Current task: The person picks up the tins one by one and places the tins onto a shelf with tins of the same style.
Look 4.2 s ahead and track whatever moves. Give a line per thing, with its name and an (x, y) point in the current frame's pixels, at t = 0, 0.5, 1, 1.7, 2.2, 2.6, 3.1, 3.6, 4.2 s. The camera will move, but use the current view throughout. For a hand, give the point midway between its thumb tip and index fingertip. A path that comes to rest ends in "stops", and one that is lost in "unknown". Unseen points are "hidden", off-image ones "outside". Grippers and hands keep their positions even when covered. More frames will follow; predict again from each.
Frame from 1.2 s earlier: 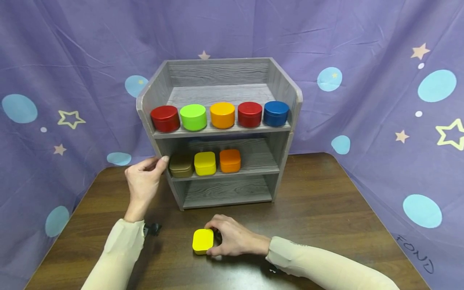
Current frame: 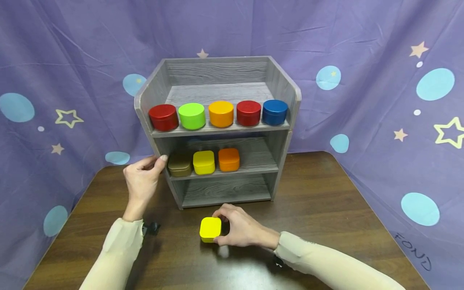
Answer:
yellow square tin: (210, 230) (218, 219) (229, 207) (244, 185) (252, 170) (256, 163) (257, 160) stops
right hand: (209, 231) (216, 221) (226, 209) (242, 186) (250, 172) (253, 165) (254, 160) (255, 159) (265, 161)

